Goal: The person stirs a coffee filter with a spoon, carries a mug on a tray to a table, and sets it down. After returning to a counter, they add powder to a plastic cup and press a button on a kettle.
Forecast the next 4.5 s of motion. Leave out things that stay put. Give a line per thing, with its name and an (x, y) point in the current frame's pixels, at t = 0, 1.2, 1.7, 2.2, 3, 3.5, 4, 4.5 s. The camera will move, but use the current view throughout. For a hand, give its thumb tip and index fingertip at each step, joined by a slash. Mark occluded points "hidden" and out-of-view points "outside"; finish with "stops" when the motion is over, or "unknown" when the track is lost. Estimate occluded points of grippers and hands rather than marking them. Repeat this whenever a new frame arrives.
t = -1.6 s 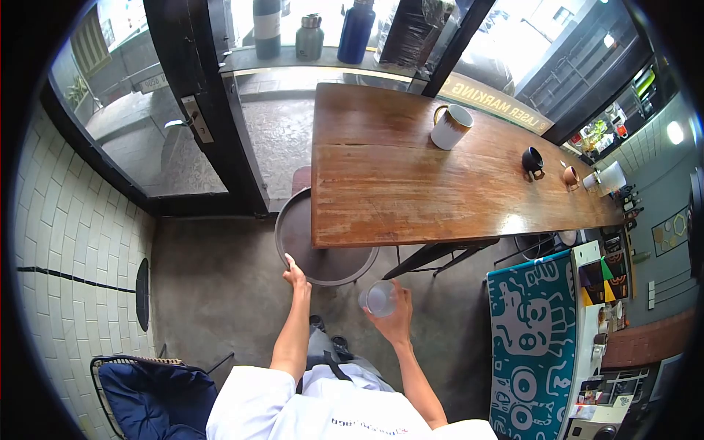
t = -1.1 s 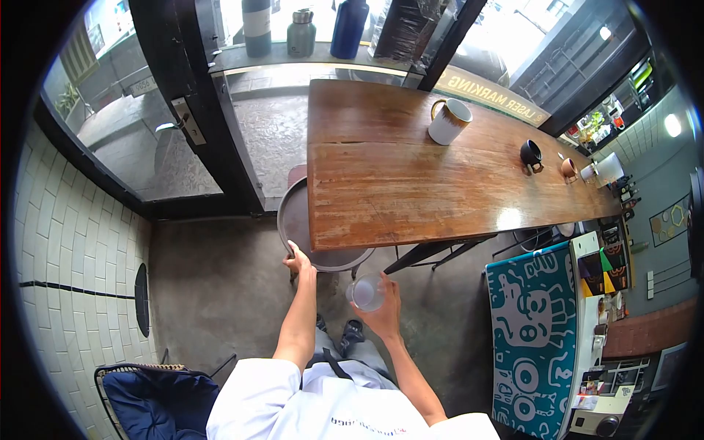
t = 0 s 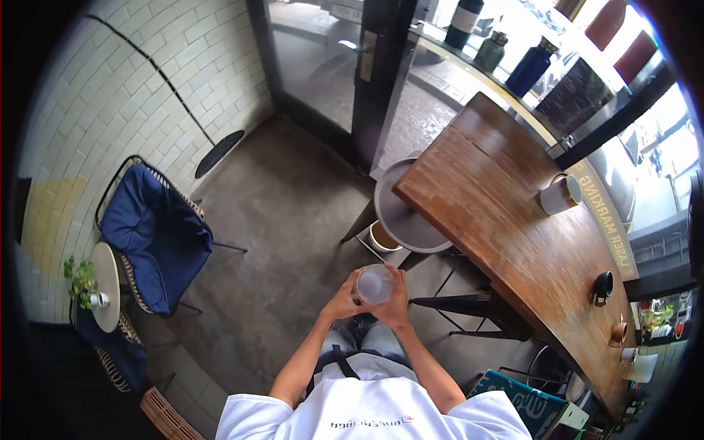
clear plastic cup: (374, 285) (392, 242) (397, 235) (398, 231) (366, 245) (391, 200) (396, 195) (428, 185)
teal cup with white interior: hidden (423, 196) (423, 196) (423, 196) (423, 196) (429, 194) (436, 204) (453, 229)
left hand: (376, 308)/(371, 271) (359, 299)/(346, 284) (358, 298)/(347, 286) (358, 299)/(348, 287) (376, 262)/(362, 234) (402, 215)/(386, 185) (406, 210)/(392, 182) (436, 197)/(423, 171)
right hand: (363, 298)/(386, 265) (383, 236)/(398, 235) (387, 232)/(410, 226) (389, 228)/(408, 222) (357, 266)/(371, 236) (416, 210)/(430, 194) (428, 203)/(442, 195) (445, 230)/(466, 217)

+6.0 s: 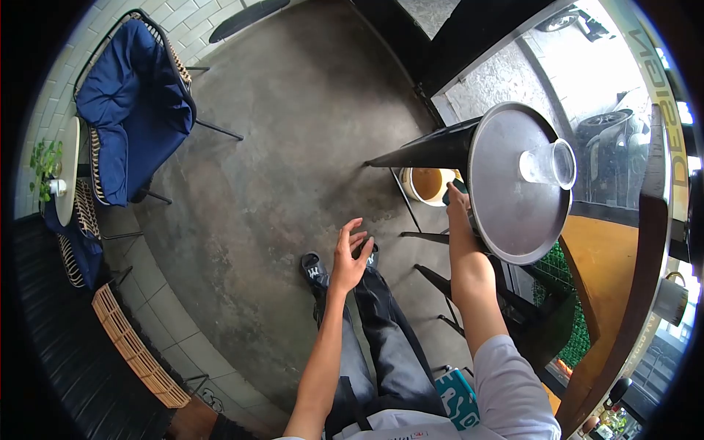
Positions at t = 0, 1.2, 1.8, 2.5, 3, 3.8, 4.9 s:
round dark brown tray: (519, 184) (519, 184) (519, 184) (507, 187) (495, 186) (461, 212) (172, 433)
clear plastic cup: (548, 166) (548, 166) (548, 166) (548, 166) (548, 166) (504, 197) outside
teal cup with white interior: (455, 191) (437, 206) (530, 233) hidden hidden (508, 229) (172, 413)
left hand: (373, 241)/(360, 220) (364, 231)/(354, 210) (445, 201)/(438, 194) (464, 188)/(457, 205) (459, 170)/(445, 190) (383, 202)/(380, 228) outside/(192, 436)
right hand: (445, 180)/(463, 184) (423, 199)/(442, 193) (502, 227)/(528, 218) (520, 202)/(532, 203) (519, 213)/(530, 215) (507, 259)/(525, 221) (150, 379)/(142, 370)

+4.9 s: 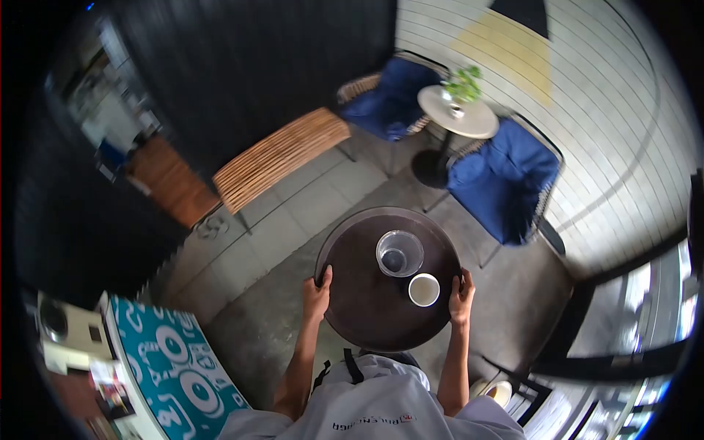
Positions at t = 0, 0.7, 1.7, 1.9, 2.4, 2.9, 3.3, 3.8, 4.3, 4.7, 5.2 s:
round dark brown tray: (388, 279) (179, 246) (99, 245) (91, 242) (78, 247) (73, 261) (67, 276) (62, 303) (66, 338) (72, 364) (86, 401)
clear plastic cup: (399, 254) (150, 225) (82, 237) (77, 234) (67, 243) (64, 261) (60, 277) (56, 304) (62, 341) (69, 370) (84, 407)
teal cup with white interior: (424, 290) (209, 224) (110, 230) (101, 228) (85, 235) (77, 251) (71, 267) (64, 293) (66, 330) (70, 358) (82, 394)
left hand: (328, 267)/(329, 279) (165, 285)/(179, 294) (99, 279)/(106, 285) (91, 272)/(97, 278) (80, 274)/(85, 275) (77, 285)/(80, 282) (72, 299)/(75, 296) (70, 324)/(73, 321) (73, 351)/(75, 348) (80, 373)/(82, 370) (95, 412)/(95, 407)
right hand: (454, 276)/(455, 267) (224, 193)/(219, 190) (112, 212)/(113, 211) (106, 212)/(105, 212) (87, 225)/(87, 225) (77, 243)/(79, 245) (71, 260)/(72, 260) (63, 286)/(63, 289) (66, 328)/(67, 331) (71, 360)/(72, 363) (83, 395)/(86, 398)

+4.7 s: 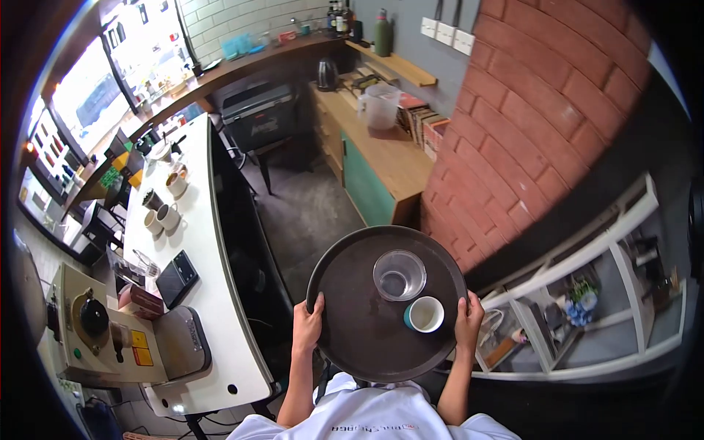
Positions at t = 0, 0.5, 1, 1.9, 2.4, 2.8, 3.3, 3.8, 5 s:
round dark brown tray: (387, 305) (351, 216) (369, 179) (390, 173) (395, 173) (395, 170) stops
clear plastic cup: (398, 276) (361, 190) (375, 160) (396, 160) (401, 161) (401, 159) (400, 159) (398, 157) (224, 143)
teal cup with white interior: (424, 315) (381, 218) (390, 180) (405, 176) (411, 176) (411, 174) (411, 172) (411, 169) (245, 95)
left hand: (322, 294)/(328, 305) (297, 204)/(301, 218) (327, 164)/(328, 178) (360, 157)/(359, 168) (364, 161)/(363, 172) (365, 163)/(357, 167) (399, 158)/(398, 143) (400, 155)/(401, 140) (228, 130)/(211, 126)
right hand: (462, 297)/(461, 290) (419, 213)/(421, 209) (417, 184)/(421, 181) (427, 185)/(431, 180) (435, 183)/(437, 176) (425, 187)/(433, 174) (399, 175)/(419, 169) (400, 170)/(416, 168) (247, 111)/(248, 96)

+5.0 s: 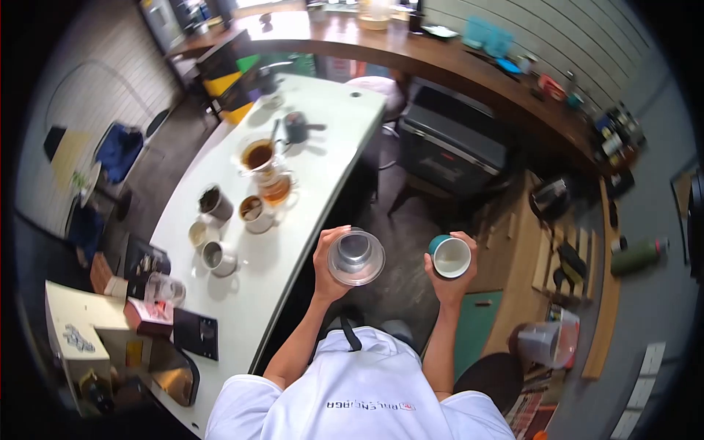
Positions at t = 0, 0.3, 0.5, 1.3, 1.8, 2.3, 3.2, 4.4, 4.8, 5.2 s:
clear plastic cup: (355, 256) (322, 239) (321, 223) (323, 188) (307, 186) (310, 180) (460, 91) (528, 85) (528, 89) (526, 71)
teal cup with white interior: (449, 256) (398, 214) (384, 193) (361, 143) (318, 155) (302, 154) stops
left hand: (372, 266)/(349, 231) (340, 243)/(308, 212) (340, 223)/(306, 196) (344, 184)/(304, 167) (324, 185)/(290, 167) (332, 182)/(295, 163) (475, 101)/(460, 80) (534, 90)/(526, 75) (508, 76)/(500, 64) (451, 71)/(447, 63)
right hand: (427, 257)/(454, 236) (378, 222)/(395, 194) (367, 205)/(377, 176) (354, 155)/(352, 129) (308, 168)/(311, 149) (294, 166)/(297, 146) (461, 104)/(463, 84) (518, 94)/(529, 90) (520, 95)/(538, 95) (511, 74)/(523, 74)

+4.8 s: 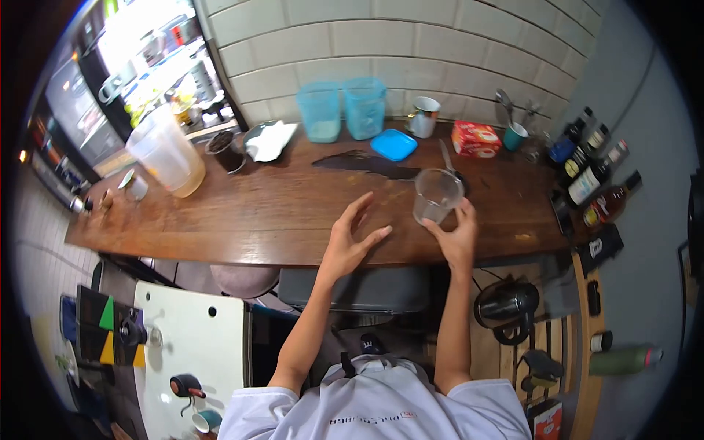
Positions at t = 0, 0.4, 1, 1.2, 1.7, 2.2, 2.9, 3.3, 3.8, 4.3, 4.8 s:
clear plastic cup: (437, 196) (422, 200) (434, 185) stops
left hand: (387, 230)/(370, 195) (275, 312)/(265, 290) (338, 315)/(333, 289) (363, 305)/(360, 277) (366, 294)/(363, 267) (357, 290)/(356, 264) (317, 310)/(325, 303) (228, 402)/(226, 394) outside outside outside
right hand: (425, 220)/(458, 196) (392, 224)/(417, 205) (402, 205)/(443, 184) (411, 199)/(444, 185) (414, 198)/(443, 187) (415, 197)/(443, 186) (410, 220)/(433, 207) (208, 327)/(208, 325) (177, 436)/(174, 429) (171, 430)/(175, 428) (166, 438)/(167, 436)

